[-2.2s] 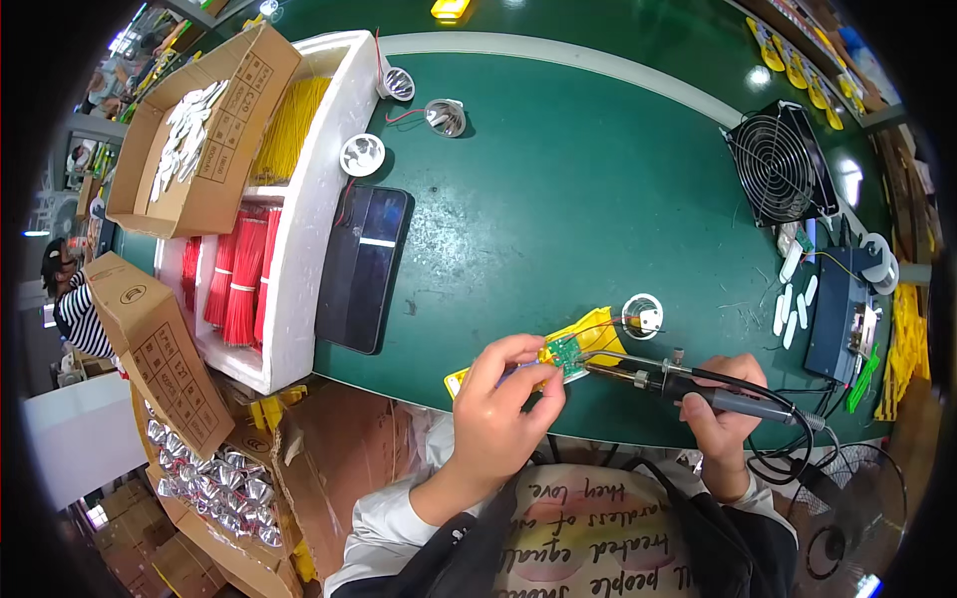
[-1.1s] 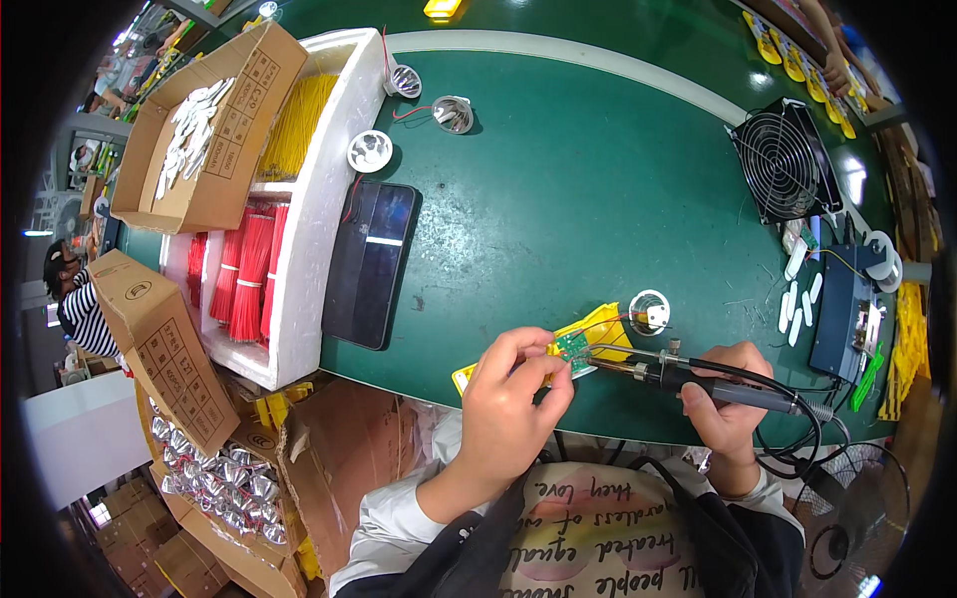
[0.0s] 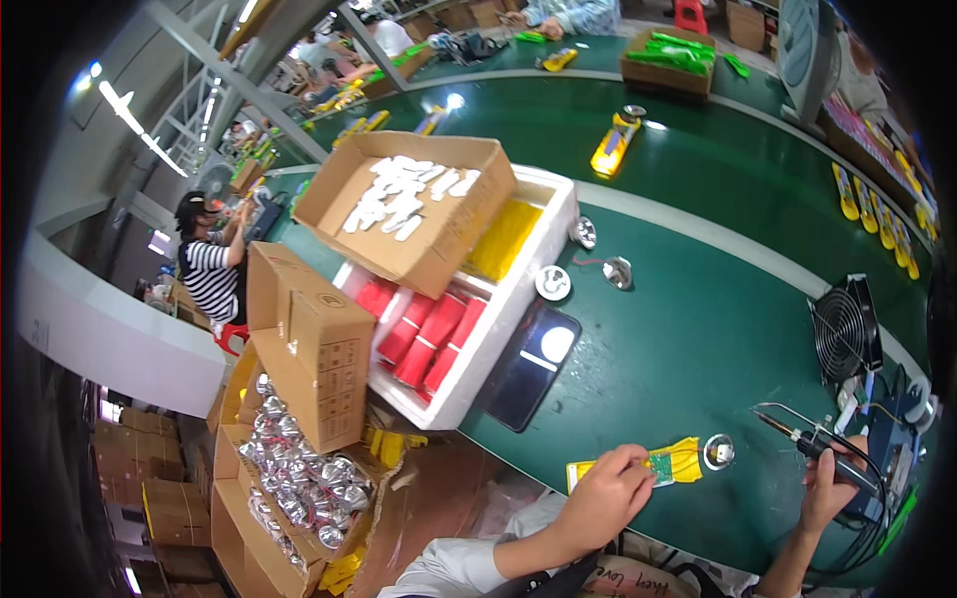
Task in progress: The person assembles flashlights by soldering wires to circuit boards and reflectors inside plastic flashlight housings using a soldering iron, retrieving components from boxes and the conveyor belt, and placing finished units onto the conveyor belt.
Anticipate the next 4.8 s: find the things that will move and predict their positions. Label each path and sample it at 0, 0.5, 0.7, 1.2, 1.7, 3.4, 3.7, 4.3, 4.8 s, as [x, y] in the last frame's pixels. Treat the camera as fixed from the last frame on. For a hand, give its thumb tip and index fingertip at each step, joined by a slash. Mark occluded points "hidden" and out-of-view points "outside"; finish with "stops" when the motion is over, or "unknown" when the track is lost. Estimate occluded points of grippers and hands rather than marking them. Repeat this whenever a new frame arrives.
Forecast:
soldering iron: [819, 450] [819, 430] [822, 423] [821, 423] [819, 423] [781, 474] [781, 476] [775, 474] [774, 475]
yellow flashlight assembly with reflector: [649, 468] [648, 460] [649, 460] [643, 462] [632, 459] stops
left hand: [650, 480]/[648, 471] [648, 473]/[644, 464] [647, 473]/[643, 464] [635, 473]/[630, 464] [572, 511]/[571, 499] [622, 479]/[625, 472] [617, 491]/[621, 487] [615, 484]/[628, 473] [611, 482]/[618, 473]
right hand: [826, 451]/[833, 446] [823, 424]/[828, 422] [823, 416]/[827, 414] [823, 414]/[827, 412] [823, 418]/[828, 416] [788, 474]/[799, 467] [783, 478]/[795, 471] [776, 476]/[788, 470] [774, 479]/[785, 473]

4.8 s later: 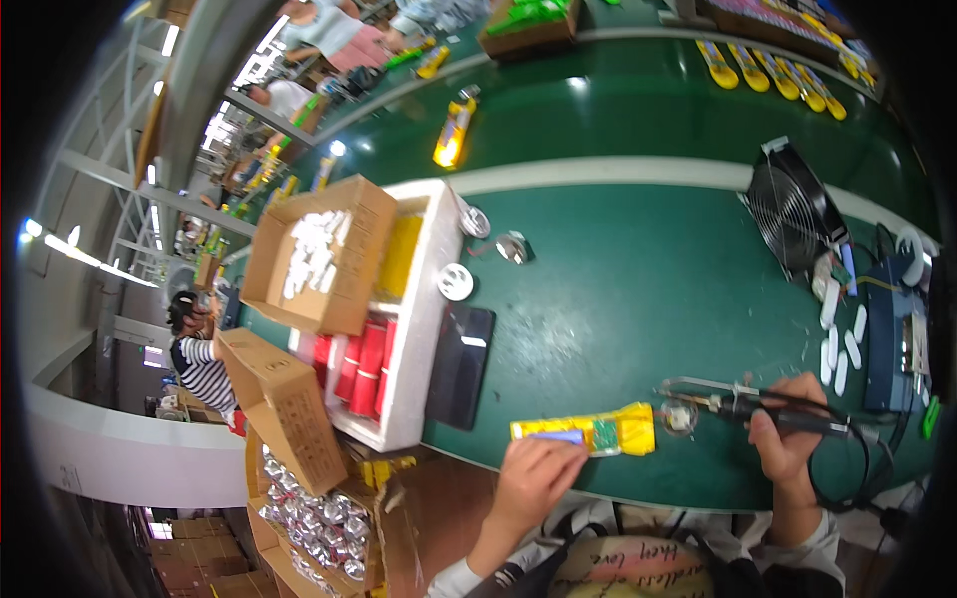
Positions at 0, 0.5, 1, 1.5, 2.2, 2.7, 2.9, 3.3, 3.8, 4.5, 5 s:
soldering iron: [755, 410] [727, 438] [707, 452] [704, 452] [700, 452] [705, 454] [708, 452] [715, 442] [730, 425] [807, 346] [804, 358]
right hand: [756, 414]/[770, 404] [727, 440]/[748, 422] [697, 458]/[719, 438] [693, 460]/[717, 438] [691, 459]/[716, 439] [697, 460]/[720, 442] [701, 461]/[723, 440] [708, 446]/[730, 428] [730, 427]/[744, 413] [809, 344]/[818, 339] [804, 355]/[814, 349]

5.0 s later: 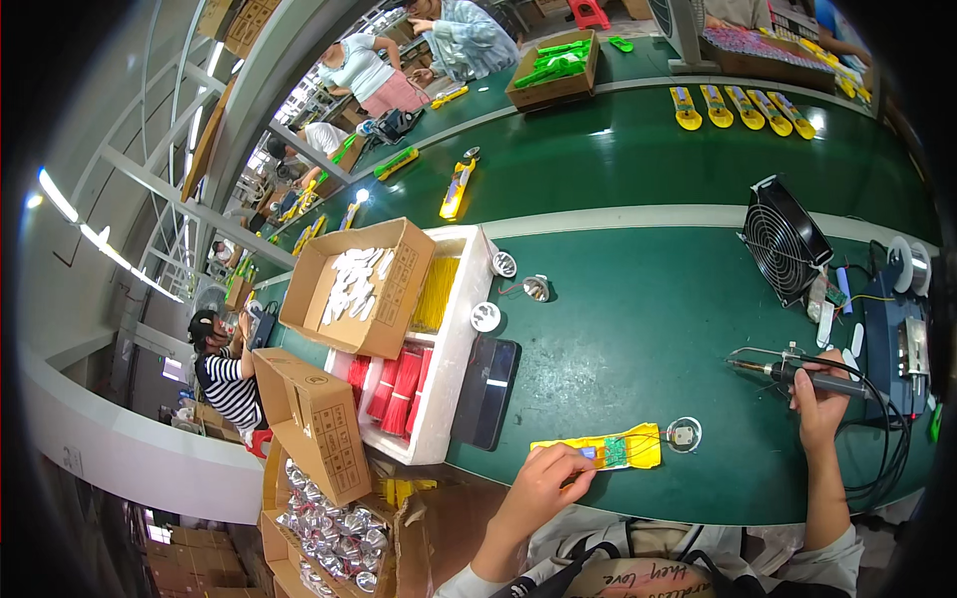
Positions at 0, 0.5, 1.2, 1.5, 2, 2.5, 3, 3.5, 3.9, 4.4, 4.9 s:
soldering iron: [799, 375] [816, 377] [824, 377] [819, 386] [820, 378] [826, 369] [826, 366] [827, 350] [825, 349] [828, 354] [816, 359]
yellow flashlight assembly with reflector: [604, 450] [593, 432] [592, 160] [571, 163] stops
yellow flashlight housing with battery: [685, 108] [685, 108] [685, 108] [685, 108] [667, 100] [639, 149] [577, 299] [566, 328] stops
yellow flashlight housing with battery: [716, 106] [716, 106] [716, 106] [716, 106] [696, 102] [666, 159] [615, 308] [653, 379] stops
silver reflector cup with wire: [484, 315] [484, 315] [484, 315] [484, 315] [484, 315] [484, 315] [484, 315] [484, 315] [484, 315] [519, 378] [559, 451]
left hand: [589, 474]/[587, 467] [568, 449]/[577, 413] [614, 169]/[586, 159] [694, 128]/[681, 119] [685, 130]/[679, 128] [641, 184]/[634, 192] [582, 351]/[576, 355] [641, 436]/[628, 432] [479, 365]/[470, 366] [469, 385]/[463, 386] [575, 440]/[571, 440]
right hand: [798, 372]/[808, 366] [818, 375]/[827, 367] [821, 378]/[830, 375] [815, 384]/[824, 381] [818, 374]/[822, 374] [830, 365]/[837, 362] [827, 362]/[834, 358] [829, 344]/[836, 341] [829, 345]/[834, 341] [830, 353]/[835, 349] [814, 353]/[825, 351]

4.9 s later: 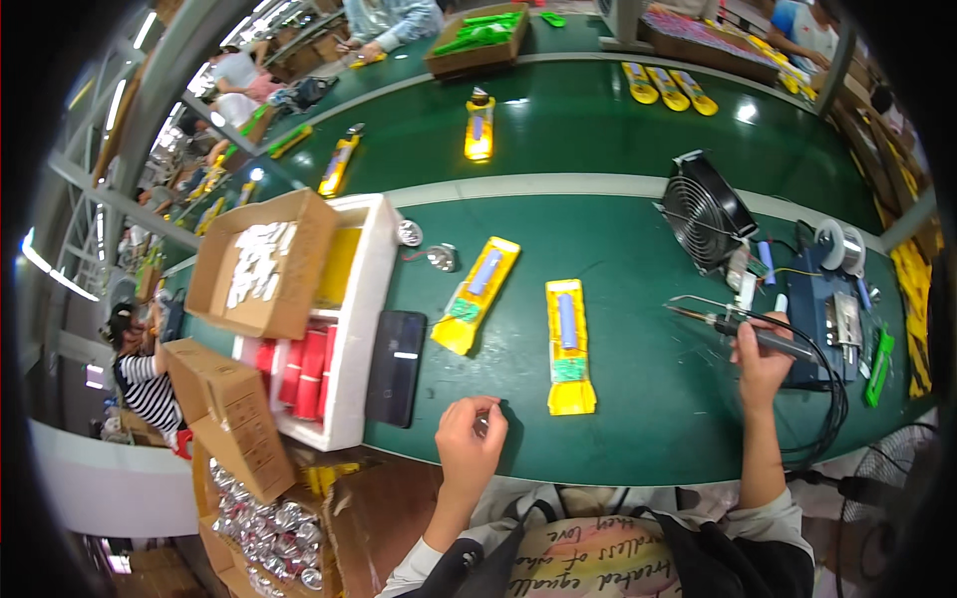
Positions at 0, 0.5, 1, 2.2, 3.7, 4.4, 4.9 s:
soldering iron: [743, 330] [740, 338] [716, 384] [679, 389] [708, 371] [681, 384] [678, 383]
silver reflector cup with wire: [481, 426] [524, 428] [541, 426] [549, 425] hidden hidden hidden
left hand: [496, 413]/[492, 412] [544, 410]/[539, 409] [565, 406]/[560, 402] [569, 405]/[563, 403] [564, 417]/[562, 406] [575, 406]/[573, 401] [577, 411]/[573, 404]
right hand: [742, 325]/[753, 324] [741, 334]/[752, 332] [725, 375]/[739, 372] [674, 385]/[692, 382] [712, 366]/[727, 359] [684, 378]/[696, 369] [679, 379]/[689, 370]

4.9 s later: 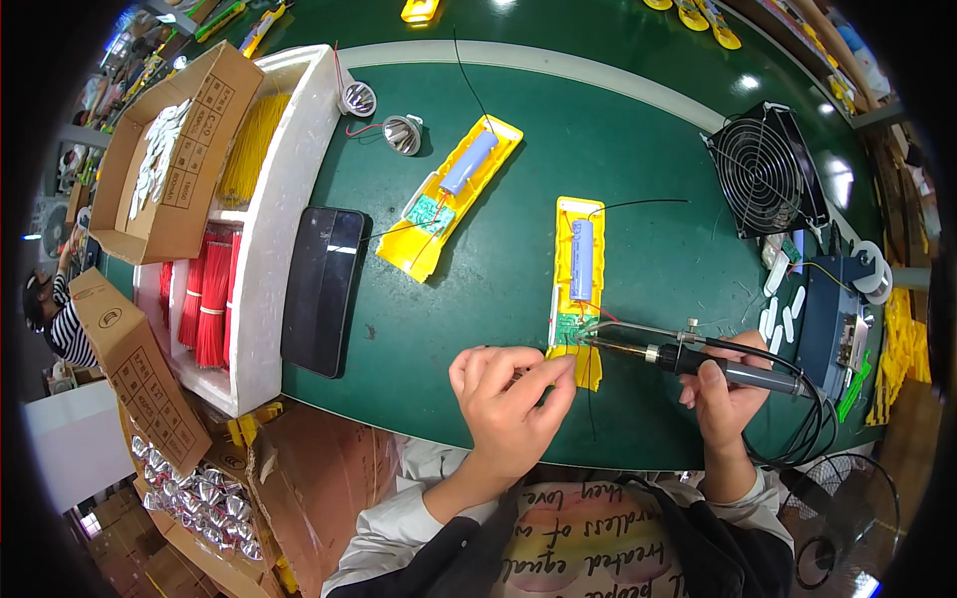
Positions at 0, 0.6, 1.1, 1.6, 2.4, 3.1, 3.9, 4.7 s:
soldering iron: [700, 363] [699, 367] [717, 360] [754, 330] [809, 304] [770, 357] [779, 383] [671, 380]
yellow flashlight housing with battery: [577, 292] [577, 292] [577, 292] [578, 295] [593, 341] [525, 369] [512, 382] [506, 378]
silver reflector cup with wire: hidden hidden hidden hidden [488, 264] [608, 289] [595, 342] [595, 342]
right hand: [704, 360]/[714, 350] [705, 366]/[719, 353] [727, 356]/[736, 347] [767, 325]/[772, 321] [818, 302]/[813, 301] [776, 352]/[782, 355] [795, 390]/[805, 370] [672, 377]/[689, 360]

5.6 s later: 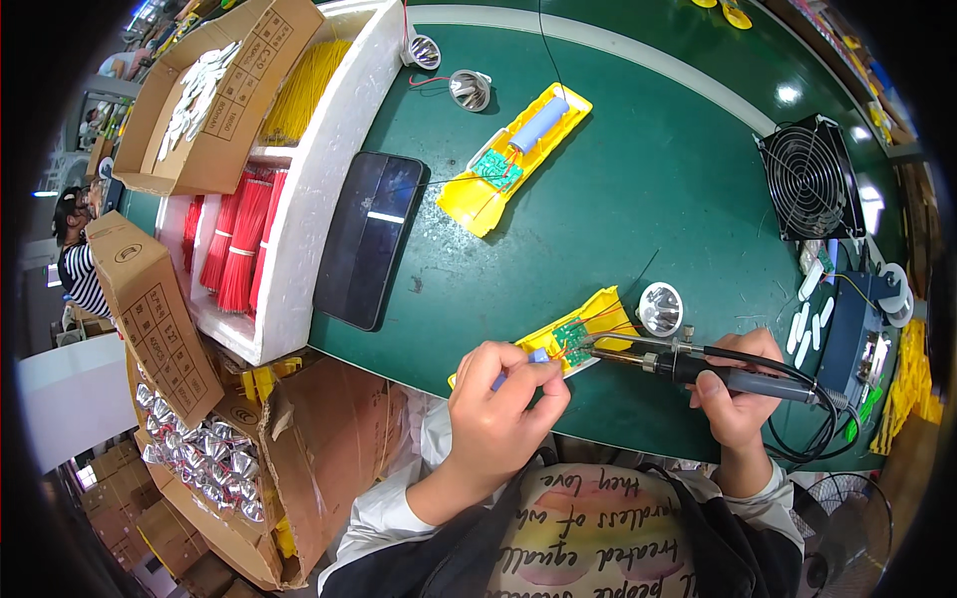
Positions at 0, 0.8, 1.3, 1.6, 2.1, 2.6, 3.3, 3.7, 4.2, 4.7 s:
soldering iron: [706, 372] [748, 366] [813, 339] [807, 335] [808, 331] [816, 329] [742, 373] [835, 445] [829, 428] [733, 359]
yellow flashlight housing with battery: hidden [554, 344] [558, 340] [539, 340] [520, 350] [535, 344] [537, 343] [530, 342] [531, 338] [538, 343]
right hand: [698, 373]/[718, 360] [748, 367]/[768, 351] [824, 336]/[828, 338] [813, 332]/[819, 333] [819, 326]/[823, 328] [832, 335]/[827, 323] [757, 375]/[769, 352] [845, 445]/[848, 439] [839, 426]/[840, 422] [749, 351]/[762, 333]

